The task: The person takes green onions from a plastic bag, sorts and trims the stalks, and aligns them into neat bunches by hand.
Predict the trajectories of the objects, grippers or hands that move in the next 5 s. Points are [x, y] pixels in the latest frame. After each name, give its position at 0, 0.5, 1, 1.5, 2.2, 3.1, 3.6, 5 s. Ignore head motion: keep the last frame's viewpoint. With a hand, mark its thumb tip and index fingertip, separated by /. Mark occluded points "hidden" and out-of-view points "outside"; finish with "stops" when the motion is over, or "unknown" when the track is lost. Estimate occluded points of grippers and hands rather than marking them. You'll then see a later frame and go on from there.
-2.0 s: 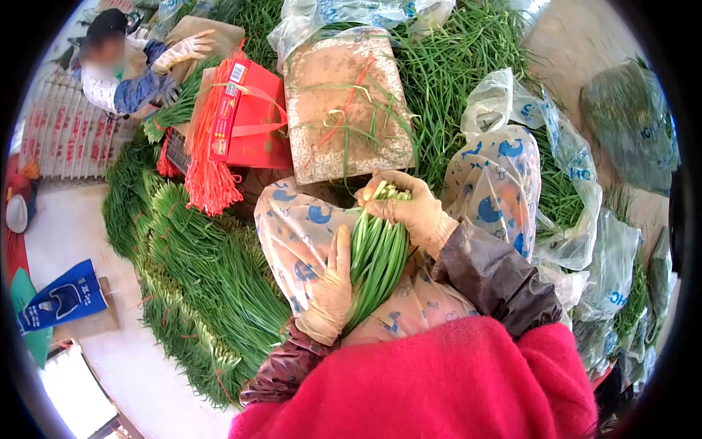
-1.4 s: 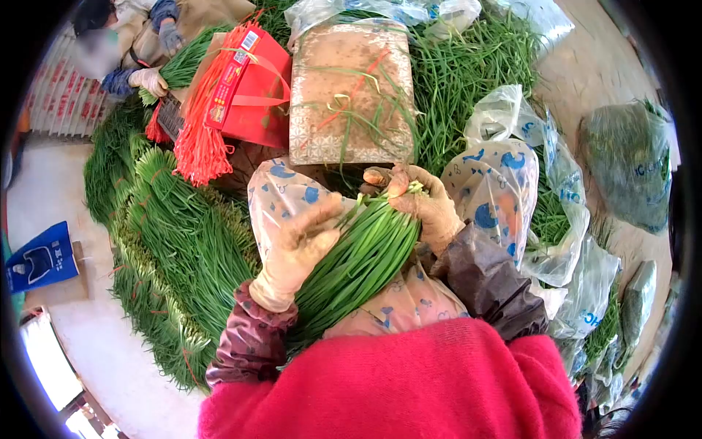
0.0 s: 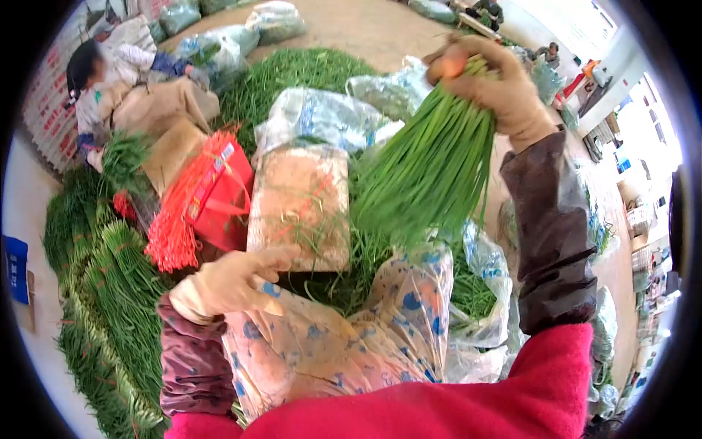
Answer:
bunch of green onions: [433, 154] [343, 296] [347, 304] [293, 293] [356, 258] [329, 291] [396, 172] [359, 201]
red tie string: [309, 203] [309, 203] [309, 203] [309, 203] [309, 203] [287, 105] [303, 196] hidden
left hand: [283, 320]/[294, 253] [298, 257]/[341, 238] [344, 259]/[351, 235] [287, 255]/[287, 239] [268, 246]/[261, 243] [255, 109]/[250, 113] [290, 232]/[288, 237] [400, 213]/[401, 205]
right hand: [446, 84]/[435, 52] [311, 236]/[294, 187] [314, 208]/[314, 187] [292, 332]/[309, 264] [345, 232]/[352, 215] [321, 284]/[322, 259] [377, 163]/[384, 128] [456, 268]/[451, 266]

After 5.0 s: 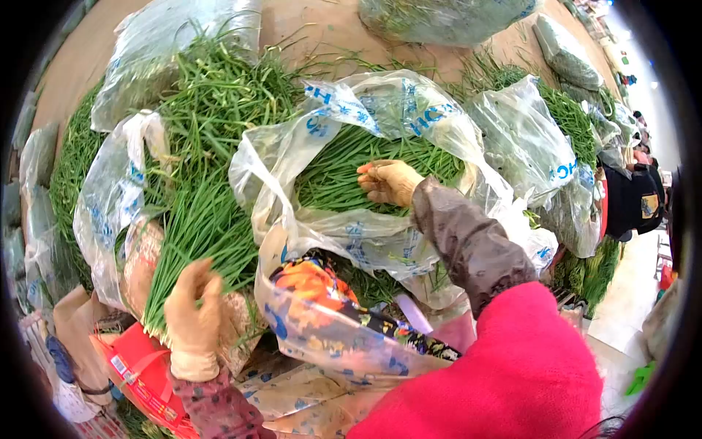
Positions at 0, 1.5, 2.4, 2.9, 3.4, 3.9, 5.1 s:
bunch of green onions: hidden hidden [362, 169] [366, 143] [379, 205] [450, 116] [370, 211]
left hand: [214, 281]/[205, 263] [332, 171]/[319, 148] [362, 155]/[374, 156] [385, 143]/[382, 145] [395, 210]/[394, 215] [451, 242]/[445, 215] [412, 290]/[421, 270]
right hand: [370, 170]/[362, 171] [414, 107]/[392, 91] [404, 132]/[417, 139] [392, 185]/[406, 147] [406, 286]/[415, 238] [467, 234]/[462, 184] [389, 224]/[391, 183]

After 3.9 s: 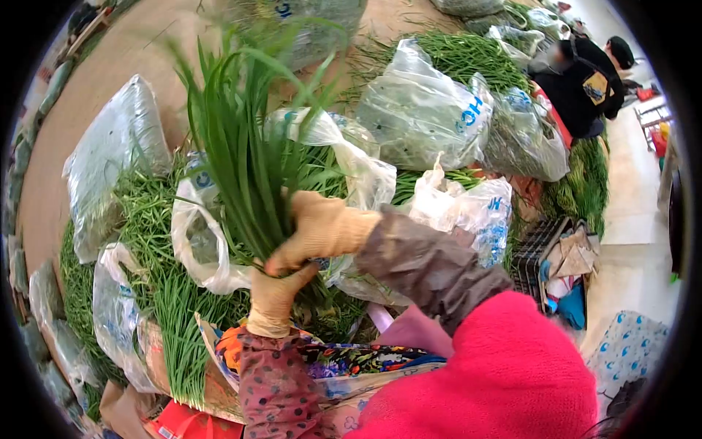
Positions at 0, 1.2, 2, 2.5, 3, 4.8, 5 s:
bunch of green onions: [250, 176] [215, 278] [241, 349] [277, 389] [275, 408] [270, 407] [267, 412]
left hand: [312, 266]/[301, 245] [275, 318]/[308, 294] [280, 389]/[279, 361] outside/[308, 416] outside/[307, 434] outside outside/[303, 437]
right hand: [283, 266]/[292, 218] [235, 280]/[218, 255] [275, 377]/[249, 341] [246, 262]/[234, 276] [289, 153]/[283, 155] [119, 246]/[121, 239] [236, 372]/[212, 344]

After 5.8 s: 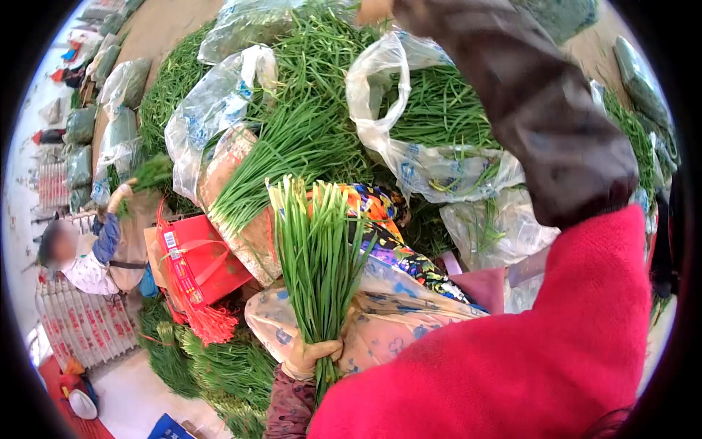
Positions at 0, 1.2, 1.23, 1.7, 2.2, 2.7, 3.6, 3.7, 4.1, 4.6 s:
bunch of green onions: [318, 274] [294, 264] [293, 264] [281, 268] [295, 275] [301, 287] [291, 314] [291, 311] [284, 319] [269, 325]
left hand: [338, 342]/[340, 320] [329, 330]/[324, 312] [329, 329]/[323, 312] [321, 324]/[312, 307] [324, 337]/[313, 320] [324, 343]/[312, 328] [324, 362]/[319, 344] [322, 356]/[319, 340] [318, 368]/[322, 343] [307, 375]/[306, 334]
right hand: [355, 43]/[367, 36] [313, 227]/[319, 195] [311, 230]/[321, 203] [319, 285]/[312, 281] [285, 175]/[291, 158] [242, 236]/[246, 206] [258, 285]/[276, 260] [253, 299]/[271, 280] [233, 269]/[242, 251] [257, 234]/[282, 216]

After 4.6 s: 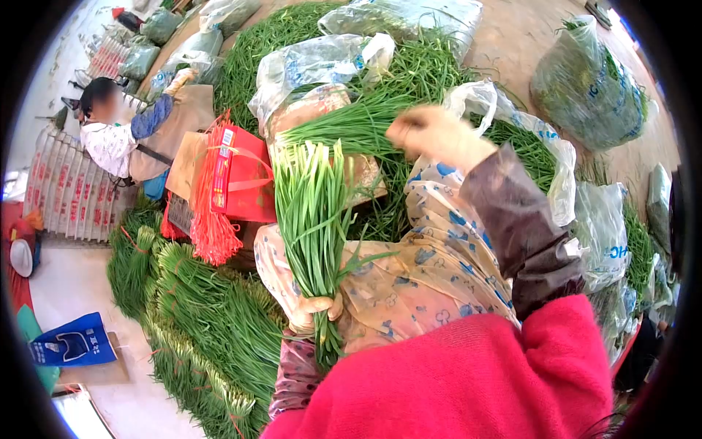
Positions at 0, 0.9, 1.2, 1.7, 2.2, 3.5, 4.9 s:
bunch of green onions: [314, 236] [317, 232] [293, 230] [288, 221] [299, 219] [403, 251] [396, 249]
left hand: [327, 304]/[339, 266] [325, 298]/[339, 267] [310, 289]/[323, 256] [288, 269]/[294, 246] [321, 290]/[301, 252] [402, 281]/[384, 224] [399, 284]/[374, 233]
right hand: [392, 126]/[403, 133] [371, 225]/[362, 202] [382, 277]/[378, 274] [298, 367]/[261, 331] [405, 132]/[385, 134] [438, 159]/[429, 176] [457, 217]/[443, 191]

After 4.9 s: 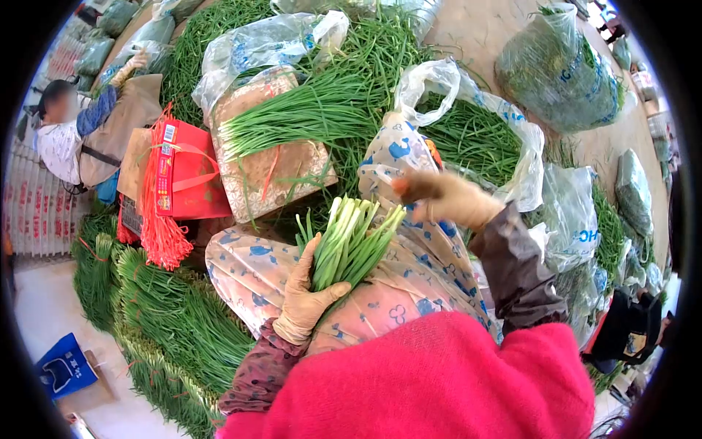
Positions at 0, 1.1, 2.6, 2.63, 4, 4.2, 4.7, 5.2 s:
bunch of green onions: [346, 250] [393, 46] [129, 215] [132, 211] [308, 117] stops
left hand: [351, 288]/[320, 234] [283, 285]/[251, 195] [83, 197]/[60, 171] [97, 190]/[68, 163] [288, 172]/[282, 162] [291, 169]/[294, 159] [286, 176]/[287, 165] [338, 149]/[332, 143]
right hand: [413, 213]/[397, 182] outside [306, 232]/[293, 158] [281, 236]/[256, 135] [278, 126]/[263, 104] [271, 120]/[260, 106] [303, 125]/[306, 109] [477, 309]/[475, 310]

